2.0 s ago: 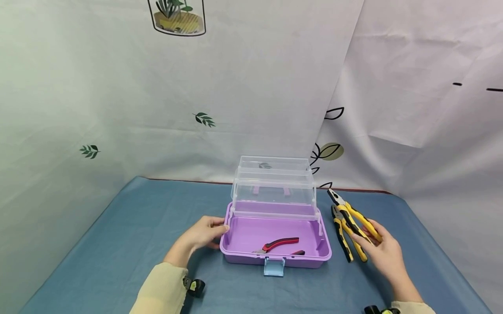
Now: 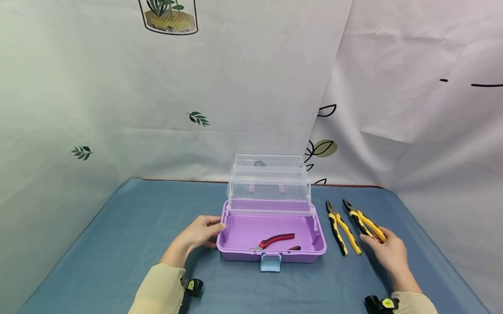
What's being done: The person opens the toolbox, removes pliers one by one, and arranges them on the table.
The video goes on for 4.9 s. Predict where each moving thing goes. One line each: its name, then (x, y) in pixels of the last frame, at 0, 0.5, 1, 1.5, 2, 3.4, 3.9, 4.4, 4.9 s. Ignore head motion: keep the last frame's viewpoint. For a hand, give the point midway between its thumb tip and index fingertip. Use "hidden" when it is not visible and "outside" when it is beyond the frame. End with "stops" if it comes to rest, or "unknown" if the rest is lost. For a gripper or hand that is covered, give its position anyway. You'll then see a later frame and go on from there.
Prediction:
yellow and black pliers: (362, 222) (357, 225) (356, 223) (354, 225) (351, 225) (350, 226) (344, 222) stops
right hand: (372, 233) (369, 236) (367, 234) (365, 234) (362, 242) (359, 232) (355, 225) (339, 223) (327, 222)

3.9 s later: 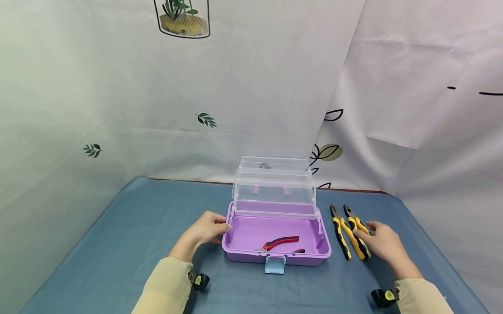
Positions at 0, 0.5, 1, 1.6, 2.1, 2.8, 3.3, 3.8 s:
right hand: (360, 229) (344, 226) (332, 225) (321, 226) (309, 229) (297, 235) (291, 239) (288, 242)

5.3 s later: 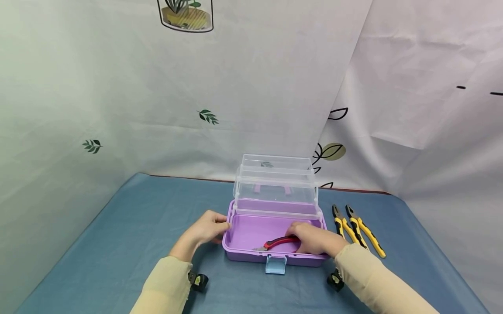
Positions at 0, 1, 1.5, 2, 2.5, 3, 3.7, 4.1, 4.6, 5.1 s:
red and black pliers: (281, 244) (281, 237) (285, 237) (285, 232) (290, 230) (295, 227) (306, 223) (314, 222) (321, 220) (327, 220)
right hand: (286, 249) (289, 244) (291, 242) (293, 239) (301, 237) (305, 236) (317, 233) (324, 233) (332, 233) (337, 233)

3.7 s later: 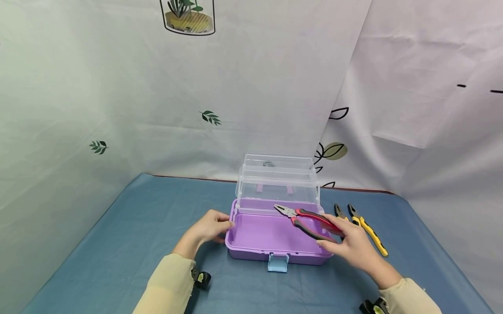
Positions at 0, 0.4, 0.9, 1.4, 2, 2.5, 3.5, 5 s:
red and black pliers: (307, 222) (315, 220) (322, 219) (328, 218) (336, 218) (343, 218) (356, 217) (376, 220)
right hand: (318, 232) (325, 231) (333, 231) (338, 232) (347, 231) (353, 229) (366, 229) (387, 232)

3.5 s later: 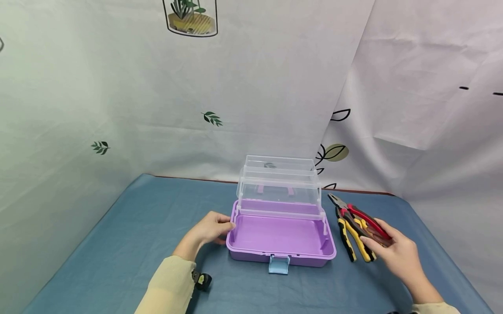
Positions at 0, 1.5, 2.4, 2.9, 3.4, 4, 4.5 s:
red and black pliers: (358, 219) (377, 221) (385, 224) (385, 227) stops
right hand: (368, 231) (388, 235) (397, 235) (397, 236) (395, 237) (393, 240) (393, 242)

